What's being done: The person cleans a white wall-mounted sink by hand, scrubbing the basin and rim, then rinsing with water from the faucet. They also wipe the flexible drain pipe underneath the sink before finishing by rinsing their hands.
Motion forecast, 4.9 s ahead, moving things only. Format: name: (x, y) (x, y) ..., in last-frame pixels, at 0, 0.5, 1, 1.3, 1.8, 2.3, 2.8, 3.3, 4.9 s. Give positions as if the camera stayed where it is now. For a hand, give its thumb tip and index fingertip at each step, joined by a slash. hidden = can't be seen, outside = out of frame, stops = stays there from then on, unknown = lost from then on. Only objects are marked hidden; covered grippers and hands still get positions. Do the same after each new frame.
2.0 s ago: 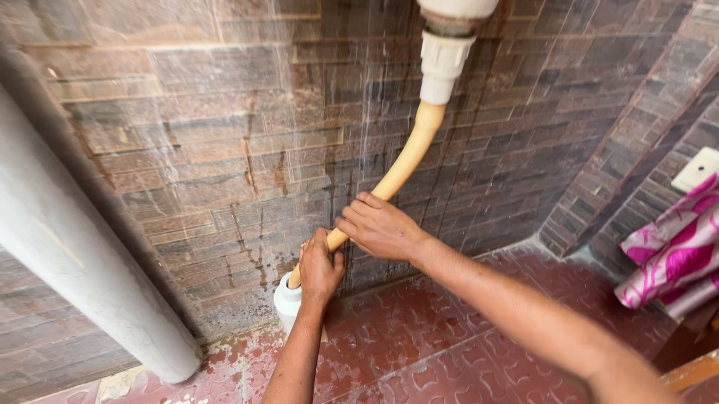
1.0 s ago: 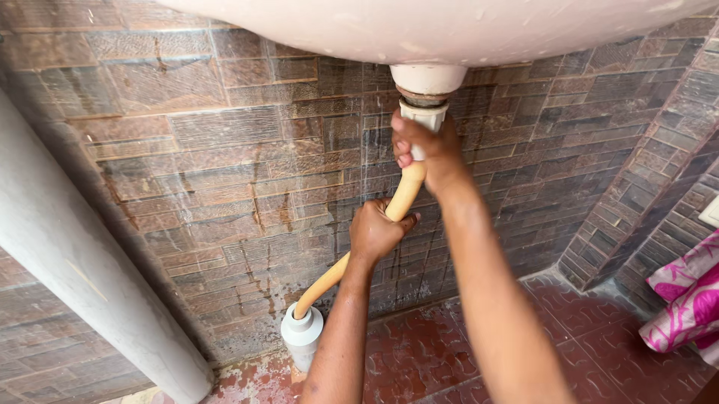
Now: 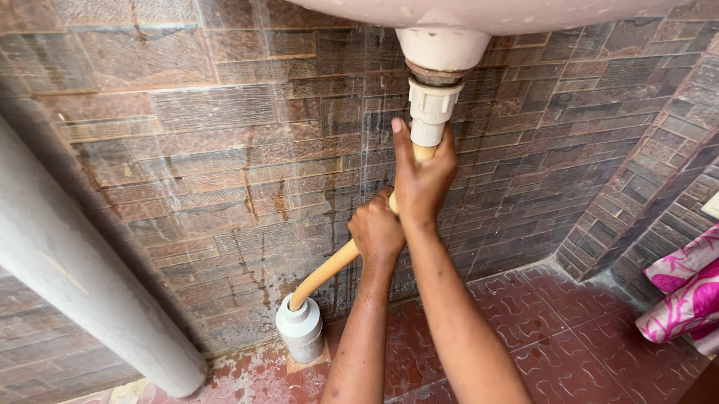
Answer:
yellow flexible drain hose: (366, 237) (369, 241) (369, 240) (366, 238) (360, 230) (360, 228) (355, 228) (352, 235) (361, 218)
left hand: (402, 201)/(392, 188) (414, 209)/(396, 208) (399, 200)/(392, 192) (408, 204)/(391, 194) (402, 203)/(386, 196) (398, 199)/(384, 187) (399, 198)/(386, 192) (398, 179)/(379, 155) unknown
right hand: (396, 123)/(409, 132) (408, 177)/(420, 184) (396, 164)/(414, 160) (401, 155)/(400, 180) (402, 53)/(428, 36) (456, 74)/(420, 82) outside unknown

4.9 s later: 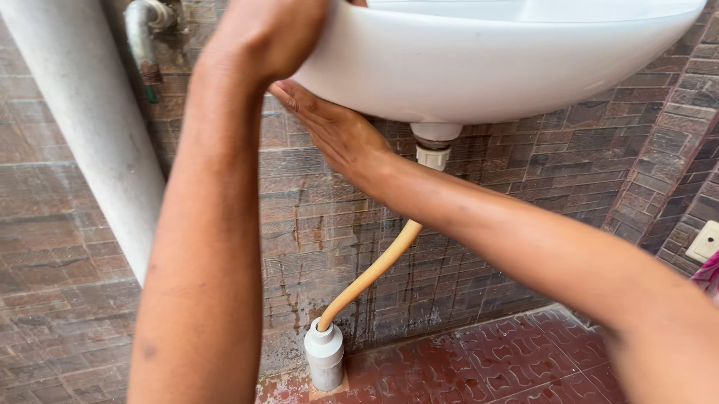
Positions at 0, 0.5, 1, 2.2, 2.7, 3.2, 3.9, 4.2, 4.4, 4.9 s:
right hand: (323, 137)/(280, 98) (530, 107)/(594, 20) (427, 3)/(427, 9) unknown

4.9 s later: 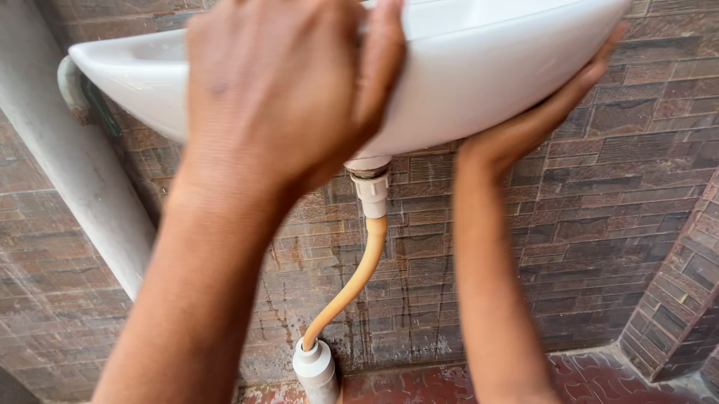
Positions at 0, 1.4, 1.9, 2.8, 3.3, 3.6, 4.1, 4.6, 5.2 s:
left hand: outside/(326, 43) (110, 11)/(194, 76) unknown
right hand: (579, 84)/(603, 33) (222, 145)/(163, 119) (338, 12)/(363, 22) outside outside/(189, 47) (362, 16)/outside (66, 8)/(163, 55) (240, 110)/(302, 93) outside

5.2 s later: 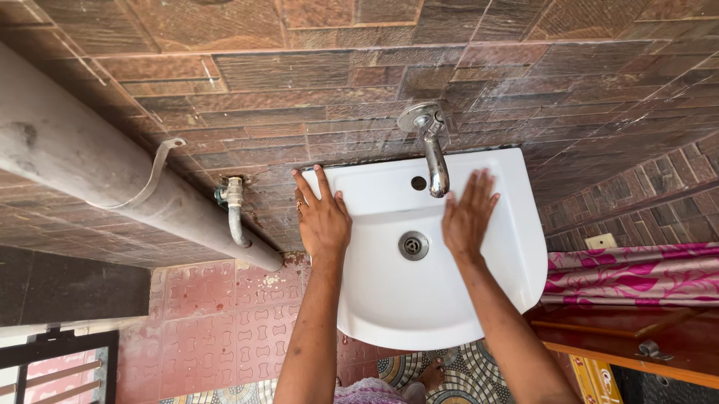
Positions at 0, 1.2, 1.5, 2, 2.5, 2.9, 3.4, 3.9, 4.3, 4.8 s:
left hand: (337, 192)/(314, 165) (328, 198)/(325, 168) (330, 199)/(326, 169) (328, 197)/(328, 166) (330, 194)/(327, 165) (342, 244)/(339, 210) (341, 262)/(338, 228) (334, 248)/(339, 230) (331, 241)/(340, 228) (332, 240)/(341, 226)
right hand: (444, 195)/(466, 169) (489, 279)/(522, 254) (413, 269)/(432, 234) (414, 308)/(405, 278) (350, 294)/(357, 271) (470, 307)/(465, 299) (363, 322)/(363, 307) (400, 308)/(408, 282) (409, 268)/(411, 233) (361, 309)/(367, 289)

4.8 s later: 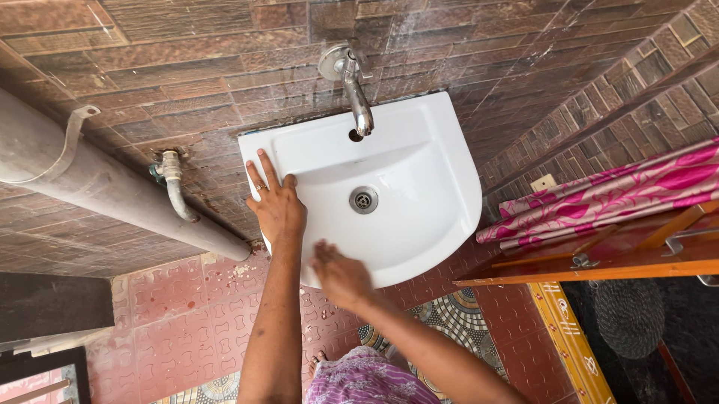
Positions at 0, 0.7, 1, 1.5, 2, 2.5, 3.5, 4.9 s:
chrome faucet handle: (352, 62) (352, 62) (352, 62) (352, 62) (352, 62) (352, 62) hidden (396, 98)
left hand: (282, 196)/(290, 183) (284, 196)/(291, 187) (286, 196)/(292, 187) (333, 252)/(322, 258) (364, 267)/(357, 268) (525, 396)/(511, 385) outside (420, 120)/(413, 110)
right hand: (320, 259)/(326, 241) (373, 254)/(376, 238) (325, 264)/(325, 257) (375, 261)/(376, 258) (380, 269)/(371, 262) (528, 378)/(514, 362) outside (390, 166)/(372, 169)

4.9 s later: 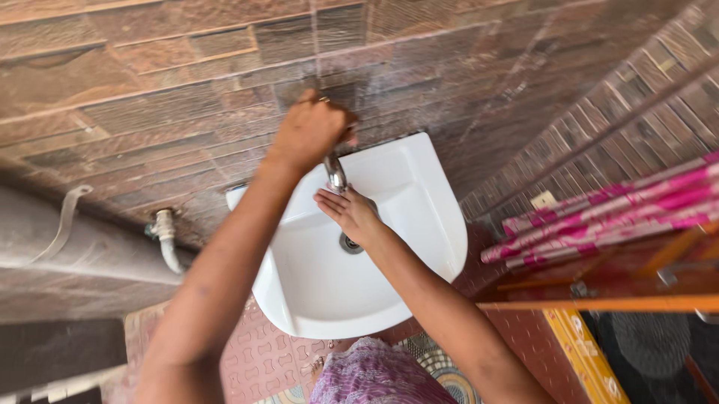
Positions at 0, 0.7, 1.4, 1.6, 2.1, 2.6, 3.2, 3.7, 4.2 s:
chrome faucet handle: (328, 121) (339, 126) (348, 117) (346, 121) (350, 122) (352, 119) (347, 123) (344, 117) (343, 115)
left hand: (352, 141)/(345, 131) (377, 130)/(361, 125) (380, 125)/(372, 121) (378, 117)/(366, 119) (379, 121)/(366, 122) (366, 137)/(380, 143) (380, 124)/(368, 121) (375, 137)/(364, 140) (360, 138)/(365, 138)
right hand: (348, 186)/(331, 189) (347, 184)/(335, 186) (359, 187)/(358, 190) (367, 174)/(361, 175) (368, 176)/(362, 176) (355, 202)/(356, 217) (375, 170)/(376, 177) (410, 274)/(414, 258) (371, 281)/(371, 249)

